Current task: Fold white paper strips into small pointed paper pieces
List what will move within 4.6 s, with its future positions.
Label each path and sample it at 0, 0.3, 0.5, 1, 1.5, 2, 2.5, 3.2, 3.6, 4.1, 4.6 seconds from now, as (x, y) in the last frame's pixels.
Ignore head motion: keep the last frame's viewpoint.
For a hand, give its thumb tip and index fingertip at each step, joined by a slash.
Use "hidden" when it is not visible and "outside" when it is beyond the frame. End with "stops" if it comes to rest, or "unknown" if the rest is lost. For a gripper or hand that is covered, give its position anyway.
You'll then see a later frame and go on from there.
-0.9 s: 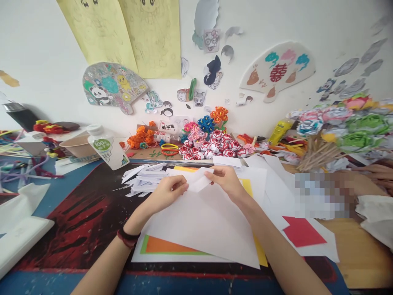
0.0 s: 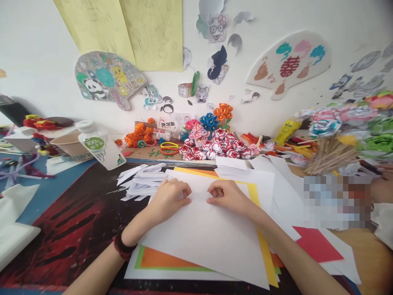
right hand: (208, 201)/(210, 197) (209, 196)/(209, 195) (209, 196)/(207, 193) (209, 196)/(209, 197) (209, 195)/(206, 198) (211, 195)/(206, 198) (210, 196)/(210, 201) (211, 198)/(210, 204) (216, 200)/(210, 201) (220, 203)/(208, 202) (207, 201)/(209, 199)

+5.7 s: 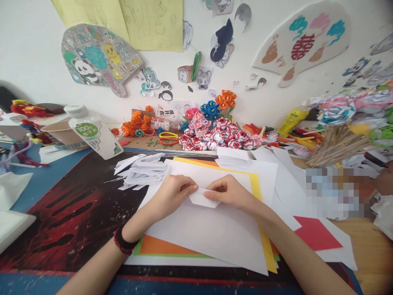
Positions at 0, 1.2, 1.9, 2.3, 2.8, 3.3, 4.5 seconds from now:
folded white paper piece: (204, 197) (207, 201) (205, 199) (205, 200) (206, 202) (207, 204) (211, 205)
left hand: (197, 186)/(196, 193) (199, 187)/(196, 197) (200, 188)/(198, 195) (204, 191)/(202, 195) (202, 191)/(200, 199) (205, 196)/(199, 205) (209, 201)/(197, 215)
right hand: (205, 195)/(205, 200) (205, 193)/(203, 198) (207, 196)/(207, 197) (208, 196)/(205, 198) (207, 198)/(207, 201) (206, 194)/(208, 195) (212, 190)/(217, 196)

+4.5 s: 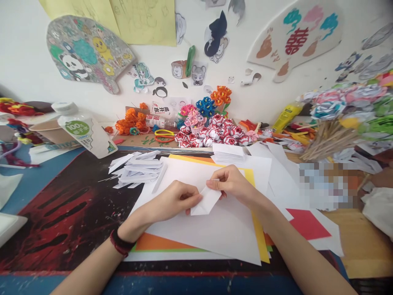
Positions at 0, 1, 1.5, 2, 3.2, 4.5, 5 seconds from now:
folded white paper piece: (206, 201) (209, 184) (206, 187) (202, 180) (195, 185) stops
left hand: (203, 197)/(191, 211) (192, 191)/(189, 202) (197, 190)/(193, 198) (194, 180)/(193, 186) (187, 184)/(187, 183) (185, 182)/(191, 184) (191, 186)/(192, 183)
right hand: (206, 185)/(212, 191) (213, 171)/(216, 180) (210, 173)/(207, 178) (202, 187)/(196, 183) (200, 189)/(198, 182) (205, 184)/(202, 184) (204, 184)/(205, 189)

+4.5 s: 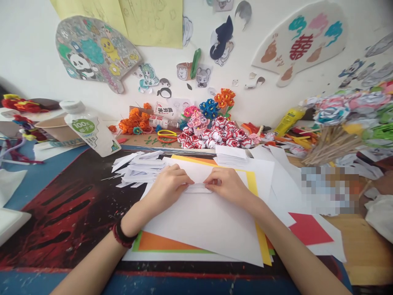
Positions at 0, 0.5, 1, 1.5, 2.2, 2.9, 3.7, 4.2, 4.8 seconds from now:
folded white paper piece: (198, 188) (198, 188) (197, 188) (197, 190) (197, 190) (199, 188) (201, 190) (202, 195) (203, 190)
left hand: (188, 183)/(194, 185) (194, 187)/(195, 184) (191, 189)/(192, 189) (190, 190)/(189, 191) (182, 189)/(187, 191) (197, 186)/(195, 186) (194, 189)/(191, 193) (196, 197)/(189, 201) (200, 190)/(196, 192)
right hand: (207, 185)/(205, 186) (207, 185)/(207, 190) (205, 185)/(205, 189) (204, 187)/(207, 190) (216, 189)/(206, 188) (202, 187)/(202, 190) (210, 188)/(208, 192) (214, 195)/(210, 198) (211, 190)/(207, 191)

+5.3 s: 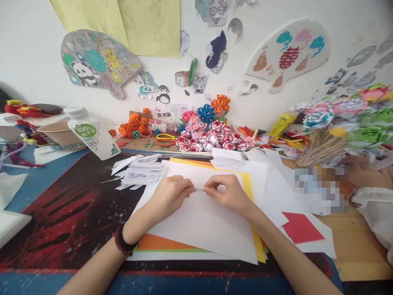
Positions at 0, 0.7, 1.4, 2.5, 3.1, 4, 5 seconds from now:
folded white paper piece: (200, 189) (199, 189) (199, 191) (151, 156) hidden hidden hidden
white paper strip: hidden hidden hidden (223, 157) (201, 154) (205, 168) (196, 168)
left hand: (192, 188)/(191, 193) (191, 188)/(193, 192) (196, 190)/(196, 195) (152, 161)/(153, 157) (197, 162)/(194, 154) (193, 169)/(196, 161) (184, 166)/(185, 161)
right hand: (206, 189)/(206, 193) (206, 189)/(205, 192) (203, 192)/(203, 196) (231, 154)/(226, 155) (200, 160)/(197, 162) (204, 162)/(200, 169) (202, 165)/(201, 171)

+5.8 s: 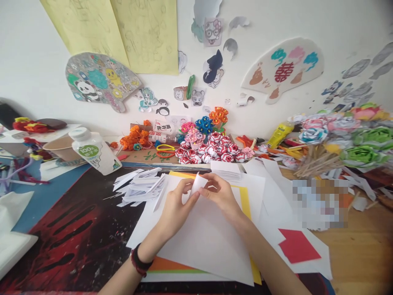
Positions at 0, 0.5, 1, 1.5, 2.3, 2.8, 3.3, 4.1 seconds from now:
white paper strip: (198, 186) (199, 191) (196, 195) (196, 198) (197, 201) (196, 205) (195, 209) (199, 207)
left hand: (198, 192)/(199, 182) (201, 192)/(203, 188) (196, 188)/(196, 189) (195, 188)/(195, 190) (195, 189)/(196, 192) (194, 188)/(193, 192) (193, 189)/(192, 196) (197, 191)/(196, 202)
right hand: (200, 189)/(201, 178) (201, 186)/(200, 189) (201, 187)/(201, 182) (200, 190)/(201, 188) (201, 190)/(201, 190) (200, 192)/(198, 194) (198, 195)/(198, 198) (201, 192)/(204, 197)

